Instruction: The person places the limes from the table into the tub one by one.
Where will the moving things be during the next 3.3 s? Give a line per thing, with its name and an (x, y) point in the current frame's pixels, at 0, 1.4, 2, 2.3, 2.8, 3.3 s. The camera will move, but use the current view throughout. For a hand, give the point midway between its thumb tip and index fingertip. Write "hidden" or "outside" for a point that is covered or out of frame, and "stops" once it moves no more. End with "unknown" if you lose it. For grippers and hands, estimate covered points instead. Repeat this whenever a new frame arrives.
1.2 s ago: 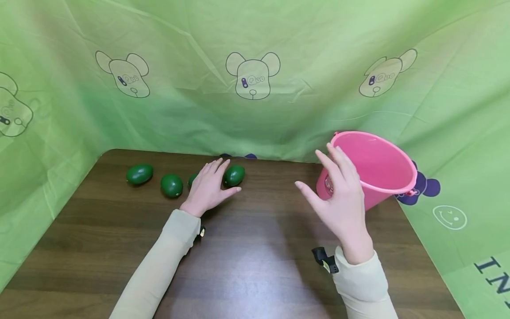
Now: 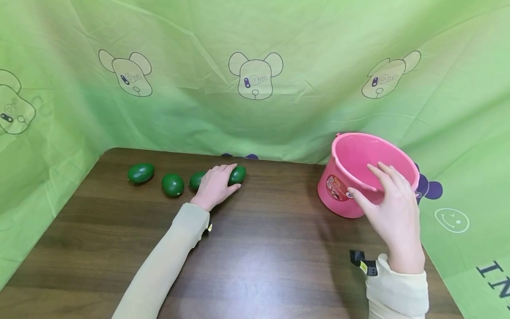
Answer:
pink plastic bucket: (368, 175) (368, 175) (364, 173) (362, 171) (348, 171) (330, 173)
green lime: (236, 175) (236, 173) (229, 169) (221, 168) (213, 165) (206, 159)
left hand: (252, 174) (251, 173) (242, 168) (234, 169) (228, 166) (220, 159)
right hand: (374, 178) (375, 188) (374, 188) (372, 188) (360, 191) (345, 196)

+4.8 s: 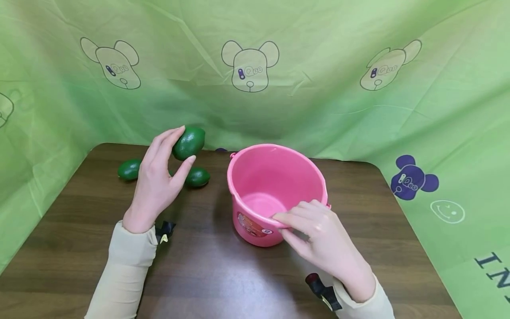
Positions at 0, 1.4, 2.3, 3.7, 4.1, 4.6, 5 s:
pink plastic bucket: (276, 195) (250, 213) stops
green lime: (189, 144) (187, 136) (188, 139) hidden (191, 141) (196, 145) (211, 155)
right hand: (291, 223) (257, 249) (308, 207) unknown

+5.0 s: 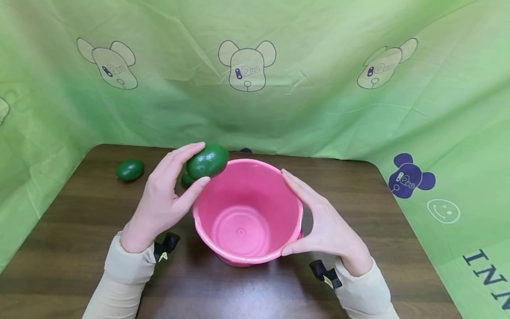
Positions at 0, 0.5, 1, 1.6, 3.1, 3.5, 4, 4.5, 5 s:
green lime: (208, 162) (222, 172) (228, 176) (237, 191) (231, 246) stops
left hand: (220, 163) (235, 173) (241, 178) (250, 195) (257, 215) (259, 211) (256, 206) (248, 196) (238, 186)

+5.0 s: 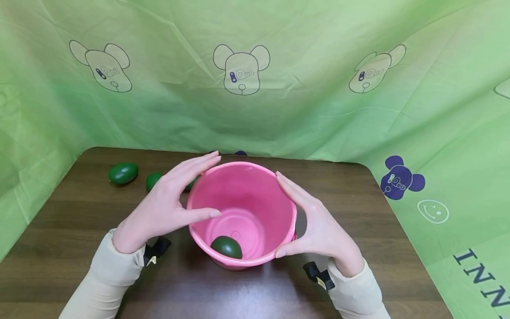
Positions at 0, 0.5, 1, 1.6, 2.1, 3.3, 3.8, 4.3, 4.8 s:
left hand: (232, 188) (217, 176) (201, 161) (194, 152) (193, 146) (197, 149) (200, 156) unknown

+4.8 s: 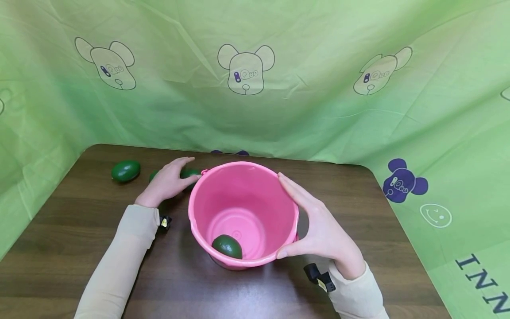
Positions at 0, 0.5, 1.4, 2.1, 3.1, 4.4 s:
green lime: (190, 177) (191, 177) (193, 176) (193, 176) (196, 172) (193, 166)
left hand: (211, 166) (215, 170) (220, 171) (219, 174) (221, 170) (214, 164)

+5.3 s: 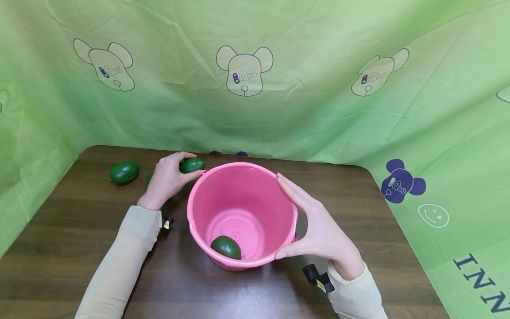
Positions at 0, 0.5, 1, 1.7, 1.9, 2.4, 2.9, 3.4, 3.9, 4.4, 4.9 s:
green lime: (192, 167) (191, 167) (189, 164) (177, 153) (174, 148) (181, 150) (192, 155) (204, 164) (211, 169) (217, 177) (223, 185)
left hand: (214, 165) (214, 165) (213, 163) (200, 148) (197, 143) (206, 145) (219, 155) (230, 165) (238, 171) (245, 179) (250, 188)

